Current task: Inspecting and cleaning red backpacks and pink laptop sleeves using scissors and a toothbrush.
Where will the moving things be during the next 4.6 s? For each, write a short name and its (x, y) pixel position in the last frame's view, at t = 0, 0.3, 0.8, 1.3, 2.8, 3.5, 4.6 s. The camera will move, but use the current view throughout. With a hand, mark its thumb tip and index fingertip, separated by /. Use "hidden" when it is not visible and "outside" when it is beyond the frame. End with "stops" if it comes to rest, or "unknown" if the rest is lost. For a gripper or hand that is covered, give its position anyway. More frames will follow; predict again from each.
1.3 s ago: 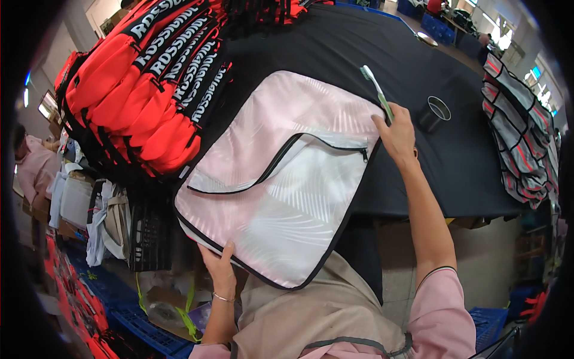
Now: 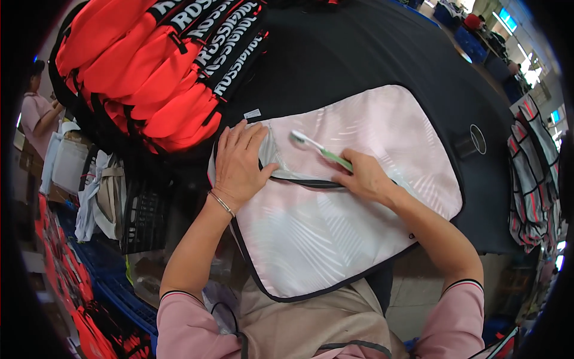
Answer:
pink laptop sleeve: (334, 190) (323, 195) (319, 196) (319, 199) (333, 213) (359, 219) (359, 225)
green and white toothbrush: (325, 153) (307, 144) (278, 150) (305, 179) (382, 216) (391, 237) (388, 303)
left hand: (274, 165)/(268, 132) (272, 166)/(254, 128) (274, 167)/(255, 129) (267, 173)/(264, 152) (290, 234)/(310, 223) (345, 240)/(362, 219) (342, 235)/(357, 233)
right hand: (337, 172)/(343, 160) (328, 180)/(326, 154) (309, 179)/(297, 149) (339, 202)/(325, 178) (419, 221)/(390, 208) (422, 256)/(403, 235) (392, 333)/(394, 308)

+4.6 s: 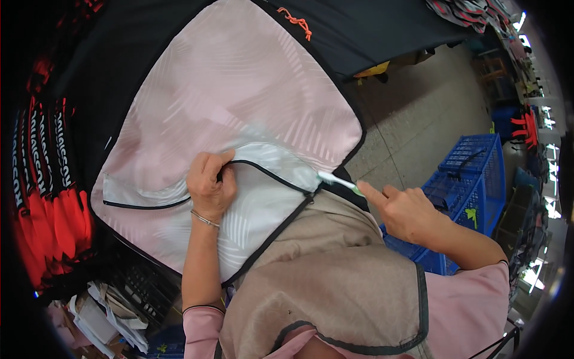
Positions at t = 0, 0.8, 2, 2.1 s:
pink laptop sleeve: (229, 144) (147, 80) (146, 54) (142, 58)
green and white toothbrush: (346, 185) (378, 1) (403, 22) (403, 22)
left hand: (225, 167)/(231, 155) (98, 58)/(92, 51) (146, 81)/(135, 73) (148, 70)/(137, 69)
right hand: (381, 214)/(359, 185) (381, 20)/(380, 10) (292, 98)/(284, 86) (284, 106)/(275, 95)

